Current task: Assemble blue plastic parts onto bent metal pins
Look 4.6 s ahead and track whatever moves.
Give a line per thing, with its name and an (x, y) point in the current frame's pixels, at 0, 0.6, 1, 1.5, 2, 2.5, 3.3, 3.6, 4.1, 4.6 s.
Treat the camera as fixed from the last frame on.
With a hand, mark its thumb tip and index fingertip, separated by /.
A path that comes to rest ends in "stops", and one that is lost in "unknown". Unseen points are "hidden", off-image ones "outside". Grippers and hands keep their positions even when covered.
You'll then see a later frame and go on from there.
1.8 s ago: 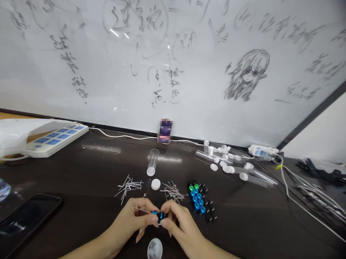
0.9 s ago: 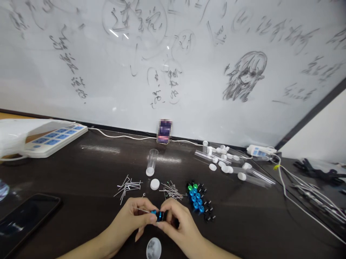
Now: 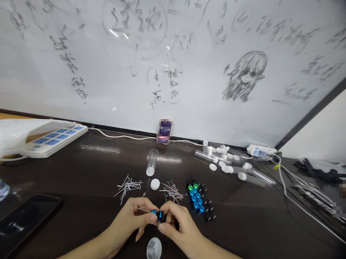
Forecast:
right hand: (158, 225)/(159, 220) (165, 212)/(162, 226) (171, 207)/(161, 220) (160, 218)/(161, 225) (158, 226)/(163, 223) (158, 225)/(161, 216) (159, 224)/(161, 211) (162, 217)/(160, 216) (159, 223)/(161, 208) (161, 217)/(161, 211)

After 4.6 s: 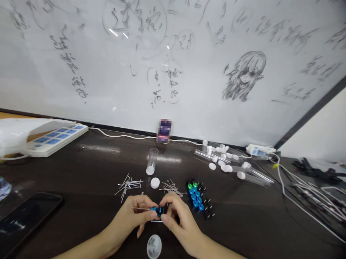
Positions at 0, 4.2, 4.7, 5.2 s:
blue and black part with bent metal pin: (158, 211) (150, 190) (156, 196) (154, 200)
right hand: (161, 215)/(161, 209) (155, 193)/(153, 197) (162, 191)/(158, 203) (158, 191)/(156, 207)

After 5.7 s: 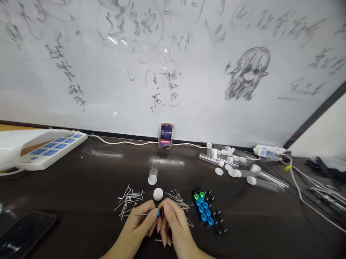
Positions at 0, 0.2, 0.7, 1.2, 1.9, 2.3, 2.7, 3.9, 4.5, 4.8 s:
left hand: (160, 208)/(154, 227) (161, 209)/(154, 226) (160, 208)/(153, 226) (160, 209)/(154, 224) (159, 215)/(154, 225) (160, 208)/(156, 219) (159, 204)/(151, 221) (158, 208)/(153, 222) (160, 208)/(154, 225) (159, 207)/(154, 229)
right hand: (163, 204)/(159, 219) (162, 204)/(159, 222) (162, 204)/(158, 225) (162, 205)/(159, 224) (159, 214)/(159, 219) (164, 202)/(161, 216) (160, 209)/(161, 218) (161, 211)/(160, 222) (163, 206)/(162, 221) (165, 206)/(162, 219)

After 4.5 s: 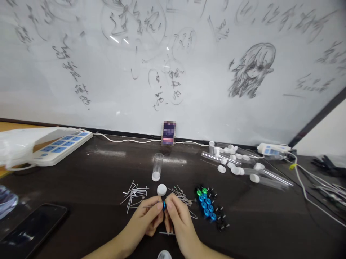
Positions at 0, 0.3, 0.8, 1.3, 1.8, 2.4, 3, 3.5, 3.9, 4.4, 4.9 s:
left hand: (164, 202)/(158, 218) (163, 201)/(158, 221) (160, 201)/(156, 220) (159, 200)/(154, 220) (161, 206)/(156, 230) (157, 205)/(158, 221) (158, 202)/(153, 223) (158, 200)/(152, 220) (160, 203)/(154, 226) stops
right hand: (167, 200)/(166, 215) (169, 200)/(165, 212) (165, 205)/(163, 209) (162, 207)/(163, 208) (167, 203)/(169, 230) (165, 207)/(163, 209) (165, 206)/(163, 208) (161, 207)/(162, 206) (165, 202)/(166, 223) (165, 200)/(163, 215) (165, 200)/(162, 216)

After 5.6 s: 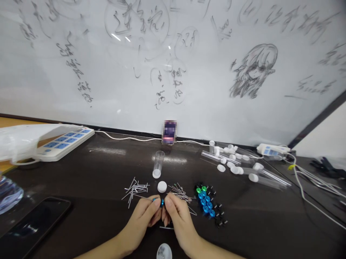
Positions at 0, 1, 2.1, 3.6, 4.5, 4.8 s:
left hand: (162, 198)/(155, 221) (160, 199)/(154, 222) (158, 201)/(153, 223) (159, 202)/(153, 222) (158, 197)/(158, 208) (158, 198)/(154, 217)
right hand: (165, 198)/(164, 215) (165, 201)/(165, 219) (163, 203)/(166, 222) (165, 200)/(166, 224) (158, 208)/(162, 211) (162, 202)/(164, 217)

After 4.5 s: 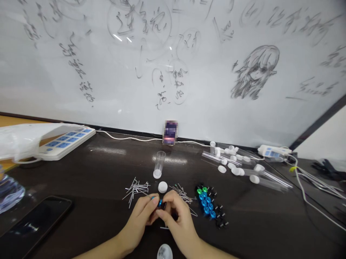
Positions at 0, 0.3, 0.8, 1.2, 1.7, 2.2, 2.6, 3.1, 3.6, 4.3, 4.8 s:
left hand: (159, 198)/(159, 209) (159, 199)/(155, 217) (160, 199)/(154, 219) (160, 197)/(156, 213) (159, 197)/(156, 214) (160, 197)/(158, 212) (160, 198)/(154, 217) (160, 197)/(158, 212) stops
right hand: (159, 208)/(162, 211) (163, 202)/(164, 218) (164, 201)/(165, 219) (160, 206)/(164, 212) (160, 205)/(164, 212) (160, 207)/(164, 205) (163, 203)/(166, 215) (160, 207)/(165, 209) (160, 207)/(164, 210) (161, 205)/(165, 213) (160, 206)/(164, 207)

